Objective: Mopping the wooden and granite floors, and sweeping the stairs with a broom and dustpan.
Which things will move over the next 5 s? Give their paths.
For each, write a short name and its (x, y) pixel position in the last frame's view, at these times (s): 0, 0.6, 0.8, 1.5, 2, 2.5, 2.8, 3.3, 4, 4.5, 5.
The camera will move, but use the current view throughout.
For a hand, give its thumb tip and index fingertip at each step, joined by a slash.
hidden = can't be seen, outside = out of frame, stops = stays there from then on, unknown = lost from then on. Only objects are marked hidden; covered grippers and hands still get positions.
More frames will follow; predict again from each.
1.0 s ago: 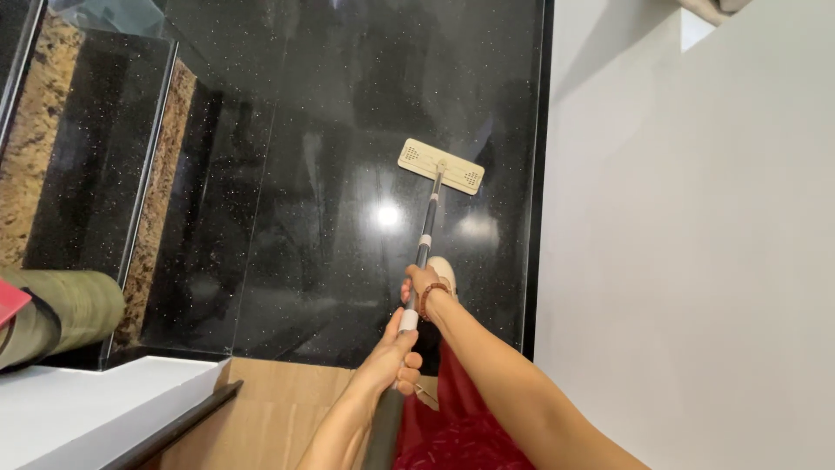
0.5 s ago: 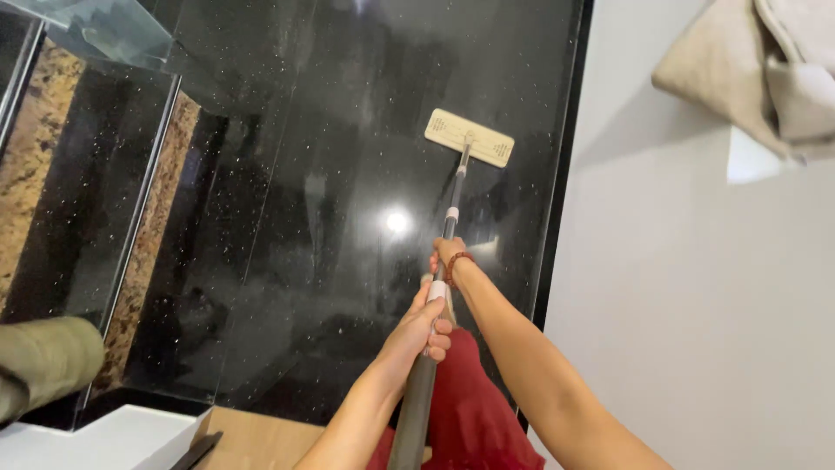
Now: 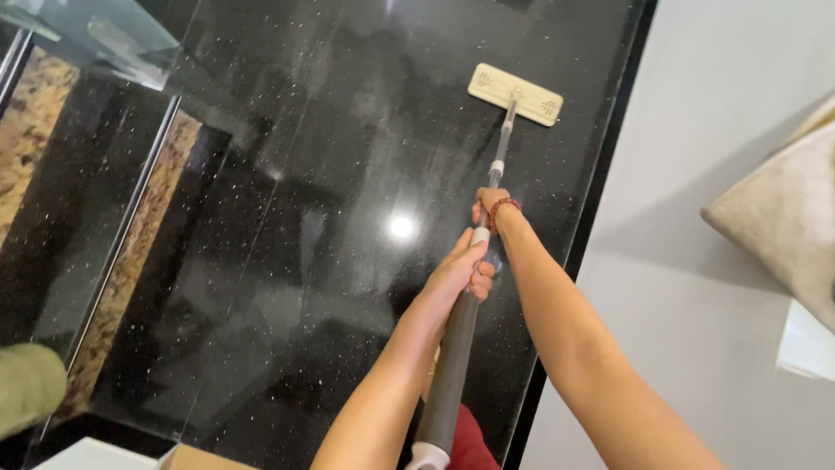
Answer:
flat mop with cream head and metal handle: (497, 168) (358, 311) (288, 388) (215, 407) (257, 226) (299, 82) outside outside (357, 161) (430, 78) outside
left hand: (480, 246)/(470, 229) (333, 449)/(330, 408) outside outside (194, 341)/(204, 304) (248, 155)/(258, 138) (316, 46)/(323, 49) (395, 64)/(399, 56) (345, 266)/(349, 260) (404, 176)/(405, 178) (505, 65)/(502, 68)
right hand: (476, 196)/(473, 204) (353, 330)/(361, 330) (290, 400)/(297, 402) (216, 422)/(229, 416) (255, 249)/(263, 250) (288, 125)/(298, 131) (319, 40)/(328, 52) (350, 32)/(378, 39) (264, 288)/(311, 275) (353, 177)/(387, 174) (487, 54)/(507, 57)

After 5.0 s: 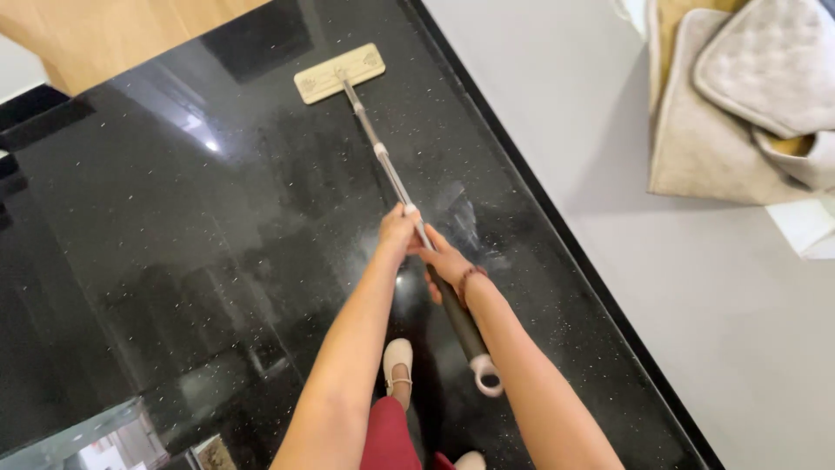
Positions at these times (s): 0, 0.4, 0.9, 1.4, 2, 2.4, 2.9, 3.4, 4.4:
flat mop with cream head and metal handle: (381, 153) (477, 237) (567, 302) (509, 153) (534, 162) (626, 305) (677, 413) outside (493, 389)
left hand: (417, 210)/(416, 212) (520, 310)/(506, 297) (616, 375)/(596, 363) (544, 211)/(519, 202) (575, 225)/(549, 213) (673, 360)/(644, 341) (723, 466)/(668, 418) outside (559, 426)/(535, 404)
right hand: (420, 251)/(426, 225) (539, 370)/(538, 334) (661, 457)/(647, 409) (570, 249)/(565, 224) (610, 265)/(598, 240) (734, 433)/(712, 390) outside outside (576, 469)/(559, 416)

